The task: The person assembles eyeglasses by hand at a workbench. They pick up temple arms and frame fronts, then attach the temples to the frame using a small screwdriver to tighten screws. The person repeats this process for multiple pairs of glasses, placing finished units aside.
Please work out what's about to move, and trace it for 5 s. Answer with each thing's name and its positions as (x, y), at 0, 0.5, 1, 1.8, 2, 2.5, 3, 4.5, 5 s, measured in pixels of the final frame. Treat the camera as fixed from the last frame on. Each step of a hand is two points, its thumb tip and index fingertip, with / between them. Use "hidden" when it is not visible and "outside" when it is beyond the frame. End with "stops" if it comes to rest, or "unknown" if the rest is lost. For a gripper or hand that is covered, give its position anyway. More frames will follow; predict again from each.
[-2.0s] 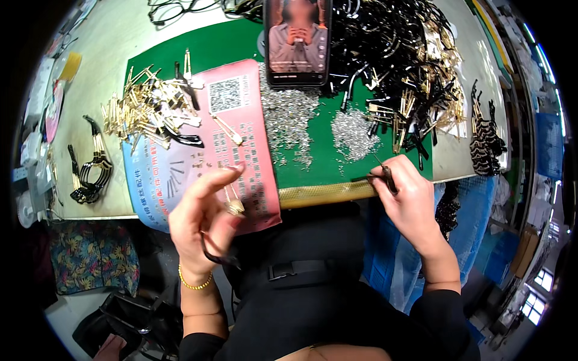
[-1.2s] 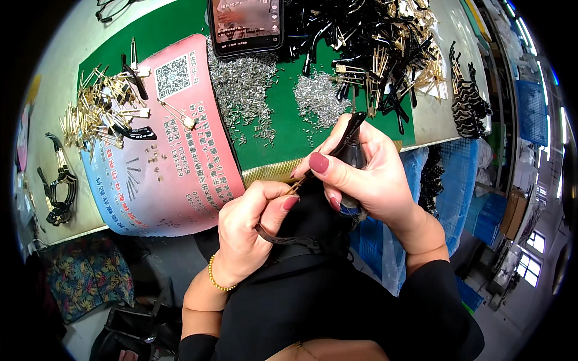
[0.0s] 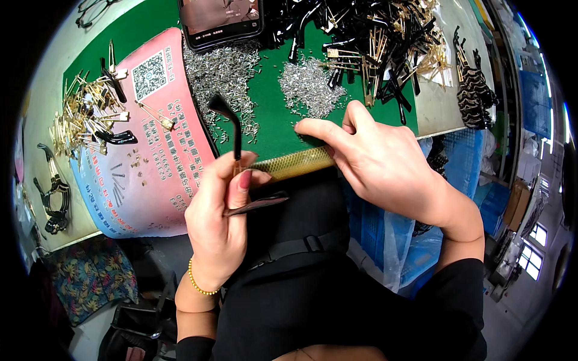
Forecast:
electric screwdriver: hidden (321, 178) (315, 179) outside (426, 8) (269, 202) (260, 204) (326, 140) (320, 140)
black and gold temple arm: (253, 206) (270, 193) (278, 201) (99, 193) (88, 245) hidden hidden (89, 201) (96, 168)
gold temple piece: (238, 169) (256, 156) (251, 164) (112, 164) (100, 204) hidden hidden (125, 154) (128, 129)
black temple tip: (232, 117) (264, 106) (276, 138) (74, 163) (59, 217) (168, 2) hidden (58, 178) (61, 149)
black eyeglass frame front: hidden hidden hidden hidden hidden (218, 182) (209, 184) (199, 176) (206, 175)
left hand: (242, 174)/(242, 153) (255, 168)/(253, 148) (245, 169)/(249, 142) (103, 173)/(103, 144) (88, 214)/(83, 186) (139, 26)/(136, 23) (144, 10)/(135, 12) (109, 158)/(119, 131) (128, 135)/(126, 111)
right hand: (340, 150)/(308, 128) (299, 185)/(271, 151) (305, 196)/(294, 133) outside outside (236, 208)/(249, 219) (232, 214)/(240, 222) (320, 155)/(278, 133) (317, 156)/(272, 139)

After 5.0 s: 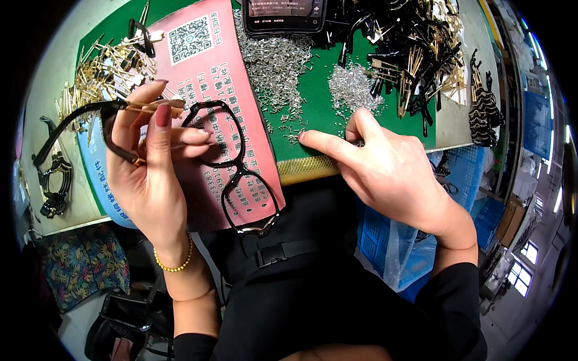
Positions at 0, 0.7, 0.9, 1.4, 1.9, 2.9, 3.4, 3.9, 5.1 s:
electric screwdriver: (358, 143) (322, 159) (319, 156) (314, 149) (312, 154) (370, 147) (366, 143) (347, 145) (347, 172)
black and gold temple arm: (114, 146) (203, 135) (228, 141) (246, 149) (256, 156) (256, 148) (121, 61) (131, 186) (195, 250)
gold temple piece: (149, 108) (220, 123) (232, 128) (240, 133) (240, 133) (238, 120) (182, 46) (180, 51) (186, 34)
black temple tip: (69, 121) (165, 95) (177, 104) (192, 128) (195, 122) (203, 83) (122, 25) (109, 39) (105, 30)
black eyeglass frame front: (238, 166) (257, 213) (259, 213) (258, 215) (259, 212) (256, 216) (229, 131) (228, 128) (224, 114)
left hand: (159, 112)/(156, 85) (219, 137)/(227, 122) (226, 145)/(232, 127) (220, 160)/(230, 136) (224, 141)/(227, 126) (221, 150)/(229, 126) (124, 73)/(121, 36) (149, 177)/(145, 168) (242, 201)/(225, 202)
right hand: (351, 158)/(312, 137) (326, 176)/(268, 157) (322, 172)/(267, 156) (314, 167)/(264, 149) (313, 168)/(264, 155) (281, 170)/(275, 137) (357, 156)/(319, 129) (356, 158)/(302, 130) (316, 190)/(254, 172)

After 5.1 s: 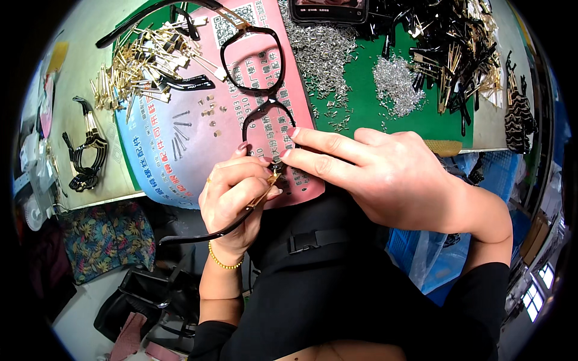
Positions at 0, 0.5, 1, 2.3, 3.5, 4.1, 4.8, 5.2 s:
electric screwdriver: (388, 162) (384, 161) (395, 161) (385, 156) (382, 133) (446, 130) (510, 131) (449, 158)
black and gold temple arm: (230, 227) (253, 238) (243, 232) hidden hidden hidden hidden hidden
gold temple piece: (233, 18) (215, 24) (212, 24) hidden hidden hidden hidden hidden
black temple tip: (149, 11) (125, 26) (124, 31) hidden hidden hidden hidden hidden
black temple tip: hidden hidden hidden hidden hidden hidden (181, 20) (191, 38)
left hand: (283, 184)/(266, 182) (262, 181)/(271, 174) (269, 176)/(270, 175) (104, 170)/(76, 163) unknown
right hand: (357, 179)/(298, 154) (356, 178)/(304, 158) (352, 178)/(303, 159) (370, 161)/(347, 149) (371, 144)/(344, 138) (481, 108)/(485, 93) (496, 115)/(491, 112) (425, 148)/(429, 140)

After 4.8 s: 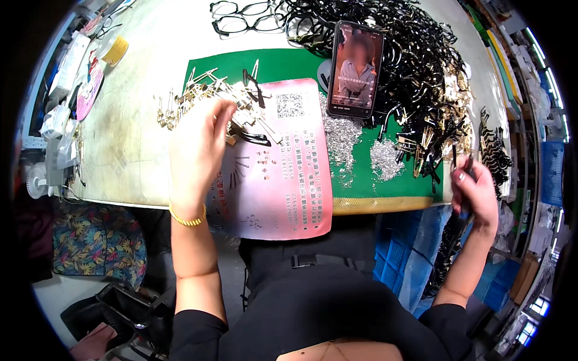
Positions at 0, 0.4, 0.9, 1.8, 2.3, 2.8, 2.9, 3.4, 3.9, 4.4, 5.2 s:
electric screwdriver: (467, 180) (417, 205) (415, 207) (414, 204) (416, 206) (414, 215) (410, 219) (400, 214) (400, 216) (397, 235) (415, 212)
gold temple piece: hidden hidden hidden hidden (203, 114) (231, 166) (253, 177) (351, 216) (352, 215) (354, 237) (328, 183)
black temple tip: hidden (408, 184) (408, 193) (410, 190) (405, 190) (395, 205) (388, 212) (374, 206) (370, 210) (373, 235) (356, 158)
black temple tip: (253, 138) (253, 138) (253, 138) (269, 143) (262, 144) stops
black temple tip: (255, 88) (259, 105) (264, 126) (276, 128) stops
left hand: (231, 109)/(229, 108) (257, 76)/(226, 84) (258, 101)/(250, 111) (263, 148)/(259, 141) (202, 118)/(204, 111) (231, 170)/(227, 156) (246, 176)/(248, 164) (354, 229)/(354, 210) (343, 218)/(353, 223) (346, 238)/(353, 234) (326, 184)/(330, 185)
right hand: (454, 171)/(453, 170) (400, 199)/(403, 194) (399, 205)/(403, 200) (400, 199)/(406, 196) (399, 200)/(397, 191) (394, 214)/(391, 198) (389, 220)/(383, 207) (373, 217)/(379, 214) (374, 218)/(366, 205) (378, 243)/(382, 232) (385, 209)/(387, 175)

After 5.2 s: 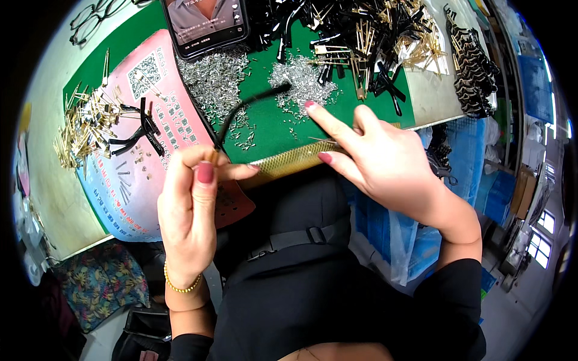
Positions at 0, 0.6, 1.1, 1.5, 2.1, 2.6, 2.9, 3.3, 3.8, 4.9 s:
electric screwdriver: (375, 153) (360, 161) (344, 169) (327, 178) (333, 190) (246, 160) (195, 144) (368, 151) (352, 157) hidden
gold temple piece: (212, 157) (255, 153) (267, 147) (244, 152) (260, 153) (168, 96) (130, 73) (224, 225) (263, 221) (248, 178)
black temple tip: (246, 102) (259, 91) (276, 90) (259, 98) (283, 107) (80, 112) (157, 54) (230, 259) (267, 254) (211, 177)
gold temple piece: hidden hidden hidden hidden hidden hidden hidden (261, 164) (292, 178) (271, 143)
black temple tip: (147, 128) (147, 128) (147, 128) (147, 128) (147, 128) (126, 104) (175, 174) (356, 137) (337, 140) (261, 87)
left hand: (206, 162)/(221, 156) (256, 161)/(256, 142) (271, 160)/(274, 144) (246, 165)/(254, 148) (259, 166)/(254, 142) (89, 131)/(89, 116) (142, 76)/(142, 66) (253, 188)/(252, 181) (289, 187)/(286, 183) (271, 150)/(280, 150)
right hand: (326, 159)/(315, 108) (346, 143)/(319, 119) (345, 139)/(316, 115) (304, 180)/(273, 143) (292, 184)/(284, 146) (169, 114)/(149, 97) (217, 161)/(196, 139) (324, 149)/(336, 137) (306, 159)/(311, 146) (348, 140)/(320, 120)

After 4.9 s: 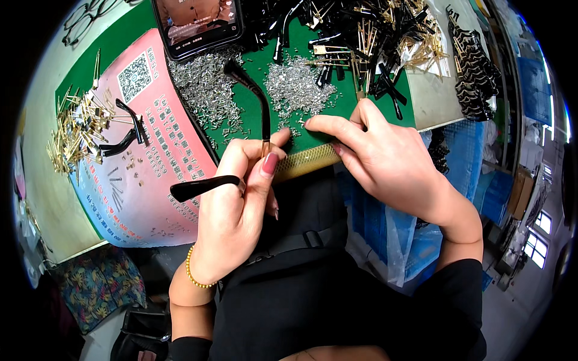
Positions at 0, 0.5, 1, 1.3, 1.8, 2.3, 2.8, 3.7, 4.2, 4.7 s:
electric screwdriver: hidden hidden (349, 198) (337, 194) (319, 188) (301, 183) (314, 145) (270, 166) (269, 161) (261, 156)
gold temple piece: (242, 187) (232, 199) (259, 204) (256, 207) (217, 212) (176, 217) (136, 221) hidden hidden hidden
black temple tip: (204, 186) (204, 194) (283, 214) (277, 222) (154, 249) (190, 258) (106, 252) (130, 144) (152, 143) (151, 138)
gold temple piece: (266, 150) (249, 157) (260, 155) (261, 158) (135, 173) (171, 162) (135, 174) (172, 145) (190, 147) (185, 144)
black temple tip: (256, 90) (246, 96) (278, 104) (274, 132) (87, 173) (145, 133) (71, 185) (126, 121) (148, 129) (145, 119)
black eyeglass frame front: hidden hidden hidden hidden hidden (205, 186) (198, 189) (207, 228) (212, 225) (212, 226)
left hand: (266, 158)/(275, 157) (250, 169)/(257, 149) (256, 170)/(255, 140) (253, 171)/(257, 144) (140, 177)/(134, 146) (177, 171)/(174, 148) (134, 178)/(142, 155) (174, 155)/(180, 138) (183, 166)/(191, 154) (181, 153)/(188, 146)
right hand: (346, 146)/(318, 125) (338, 157)/(306, 130) (309, 182)/(286, 147) (310, 189)/(302, 134) outside (289, 195)/(286, 164) (317, 162)/(268, 141) (282, 179)/(221, 173) (278, 174)/(224, 168) (265, 165)/(209, 157)

